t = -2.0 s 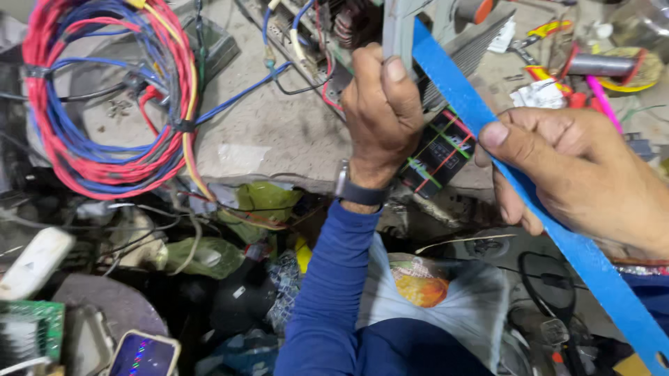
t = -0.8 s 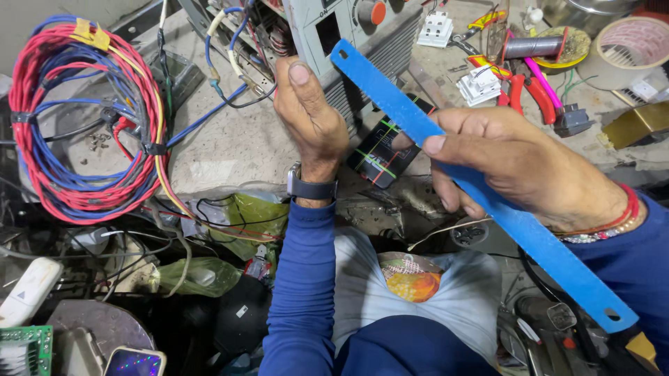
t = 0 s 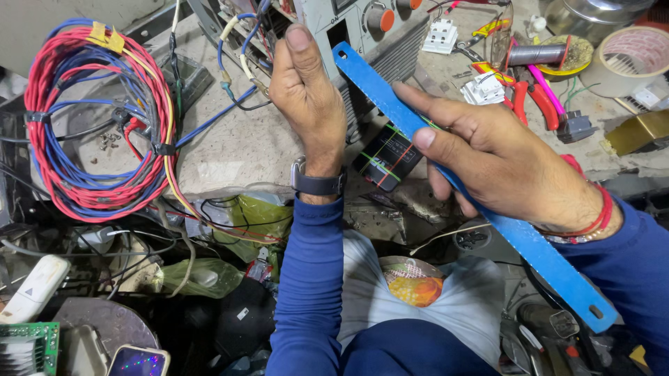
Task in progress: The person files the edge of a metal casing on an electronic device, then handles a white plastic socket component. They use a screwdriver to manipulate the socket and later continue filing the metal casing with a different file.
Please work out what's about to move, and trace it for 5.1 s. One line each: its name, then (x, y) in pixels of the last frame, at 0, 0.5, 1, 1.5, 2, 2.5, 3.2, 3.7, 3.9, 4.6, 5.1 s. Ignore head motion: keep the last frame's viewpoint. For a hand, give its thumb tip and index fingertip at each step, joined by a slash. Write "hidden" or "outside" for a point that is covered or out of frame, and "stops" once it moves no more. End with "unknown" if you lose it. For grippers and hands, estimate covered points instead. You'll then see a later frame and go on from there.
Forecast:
blue hacksaw blade: (470, 188) (430, 168) (418, 162) (416, 158) (421, 161) (414, 158) (414, 155) (423, 154) (436, 162) (430, 155) (431, 149)
grey welding machine with open casing: (334, 47) (338, 42) (328, 33) (286, 1) (304, 7) (306, 35) (325, 45) (338, 53) (334, 56) (326, 56) (321, 55)
left hand: (297, 39)/(321, 62) (291, 38)/(328, 33) (295, 34)/(328, 35) (295, 17)/(318, 25) (301, 20)/(337, 27) (290, 35)/(319, 30) (293, 36)/(323, 38) (299, 41)/(332, 54) (300, 41)/(330, 56) (300, 42)/(330, 54) (302, 43)/(332, 48)
right hand: (423, 142)/(398, 94) (397, 117)/(378, 72) (383, 111)/(366, 62) (403, 127)/(384, 101) (399, 144)/(384, 94) (401, 137)/(383, 90) (389, 120)/(372, 80) (408, 124)/(386, 89) (419, 134)/(399, 93) (408, 109)/(377, 71) (409, 103)/(377, 71)

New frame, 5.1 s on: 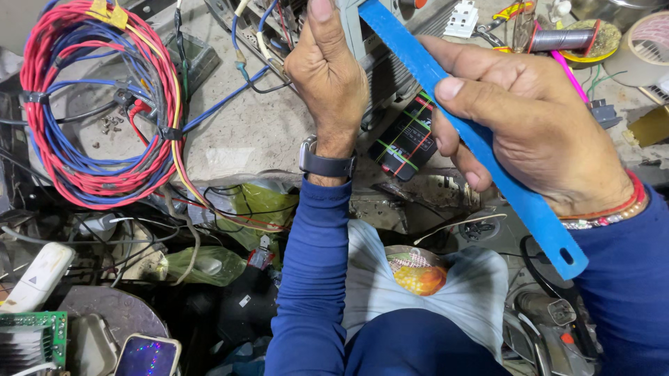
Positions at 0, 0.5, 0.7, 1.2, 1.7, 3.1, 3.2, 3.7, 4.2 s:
blue hacksaw blade: (467, 134) (475, 146) (479, 154) (474, 145) (499, 161) (545, 186) (598, 73) (588, 17) (577, 34)
grey welding machine with open casing: (340, 29) (343, 30) (341, 26) (344, 21) (344, 14) (362, 6) (365, 7) (345, 6) outside
left hand: (321, 15)/(351, 22) (316, 11)/(342, 7) (320, 5)/(344, 2) (321, 16)/outside (321, 14)/(357, 8) (325, 22)/(356, 8) (345, 11)/(347, 45) (364, 21)/(351, 44) (370, 37)/(360, 30)
right hand: (448, 82)/(406, 47) (457, 131)/(425, 79) (464, 142)/(435, 97) (456, 132)/(425, 85) (479, 155)/(457, 111) (486, 193)/(506, 153) (530, 161)/(557, 122) (544, 82)/(586, 51) (492, 83)/(529, 48)

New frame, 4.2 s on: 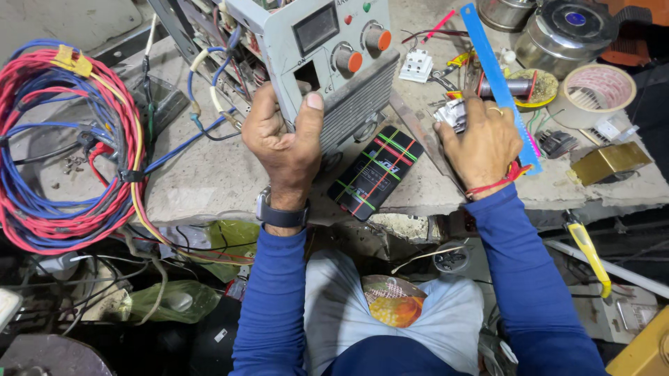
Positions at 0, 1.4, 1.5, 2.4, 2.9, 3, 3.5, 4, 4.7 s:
grey welding machine with open casing: (293, 63) (277, 76) stops
white plastic switch module: (453, 115) (421, 198) (424, 209) (405, 209) (393, 209) (395, 210) (415, 224) (385, 211) (287, 88)
left hand: (309, 96)/(300, 90) (403, 196)/(402, 161) (400, 202)/(404, 173) (377, 244)/(377, 197) (391, 233)/(374, 204) (393, 233)/(374, 202) (400, 237)/(403, 224) (350, 229)/(348, 206) (315, 153)/(313, 150)
right hand: (442, 127)/(471, 97) (410, 237)/(484, 191) (402, 233)/(444, 174) (375, 230)/(413, 174) (406, 189)/(402, 171) (428, 179)/(404, 174) (426, 219)/(414, 197) (395, 227)/(412, 166) (293, 117)/(323, 59)

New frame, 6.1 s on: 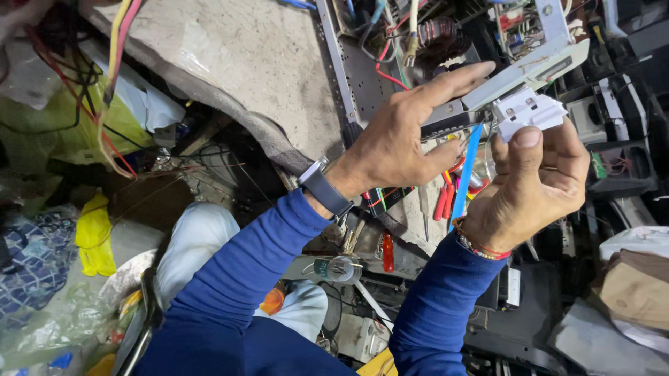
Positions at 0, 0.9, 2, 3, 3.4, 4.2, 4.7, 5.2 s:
grey welding machine with open casing: (450, 47) (431, 20) outside (462, 3) (461, 1) outside (460, 20) (462, 10)
white plastic switch module: (528, 113) (517, 109) (511, 127) (518, 124) (519, 124) (519, 121) (529, 110) (517, 110)
left hand: (462, 142)/(481, 71) (556, 64)/(583, 35) (505, 122)/(526, 60) (501, 124)/(520, 62) (497, 124)/(519, 63) (494, 127)/(509, 75) (482, 112)/(500, 67) (490, 113)/(508, 50)
right hand: (547, 126)/(567, 116) (524, 130)/(565, 109) (517, 139)/(566, 125) (525, 132)/(575, 115) (523, 132)/(573, 116) (527, 133)/(571, 116) (541, 127)/(576, 114) (532, 134)/(564, 120)

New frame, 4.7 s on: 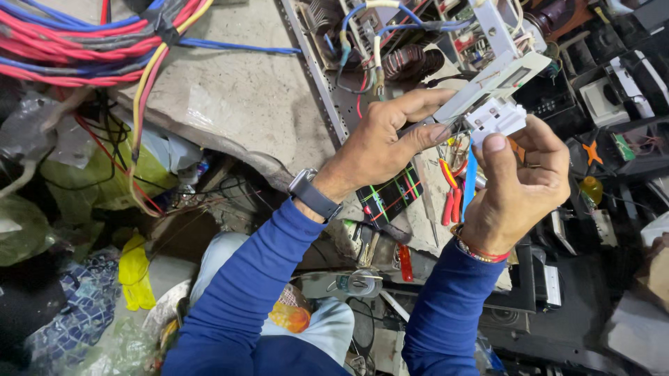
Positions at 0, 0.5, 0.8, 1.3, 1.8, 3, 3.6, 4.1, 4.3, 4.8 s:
grey welding machine with open casing: (418, 52) (416, 46) (405, 96) stops
white plastic switch module: (495, 120) (482, 122) (468, 152) (445, 153) (449, 150) (436, 206) stops
white plastic switch module: hidden hidden hidden hidden hidden (448, 147) (461, 145) (453, 200) (437, 220) (430, 253)
left hand: (445, 133)/(455, 92) (449, 134)/(453, 80) (448, 192)/(492, 129) (443, 182)/(495, 151) (442, 178)/(482, 141) (349, 140)/(346, 131) (339, 131)/(337, 126) (385, 191)/(384, 180) (429, 250)/(445, 199) (423, 287)/(442, 228)
right hand: (500, 138)/(530, 122) (493, 146)/(522, 128) (499, 187)/(505, 150) (476, 187)/(466, 160) (454, 178)/(484, 153) (441, 185)/(456, 184) (451, 153)/(481, 133) (450, 211)/(468, 187) (459, 235)/(447, 205) (438, 265)/(426, 224)

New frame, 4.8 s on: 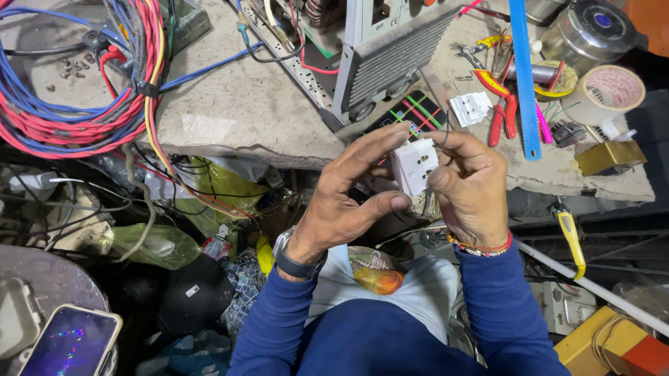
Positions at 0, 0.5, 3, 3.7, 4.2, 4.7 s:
white plastic switch module: (415, 166) (340, 135) (331, 115) (317, 123) (315, 120) (316, 127)
red-handled screwdriver: (481, 192) (481, 192) (481, 192) (492, 194) (497, 259) (463, 272)
left hand: (407, 205)/(401, 135) (349, 152)/(321, 117) (314, 126)/(286, 89) (297, 126)/(269, 129) (289, 128)/(267, 126) unknown
right hand: (423, 175)/(416, 135) (439, 164)/(447, 145) unknown

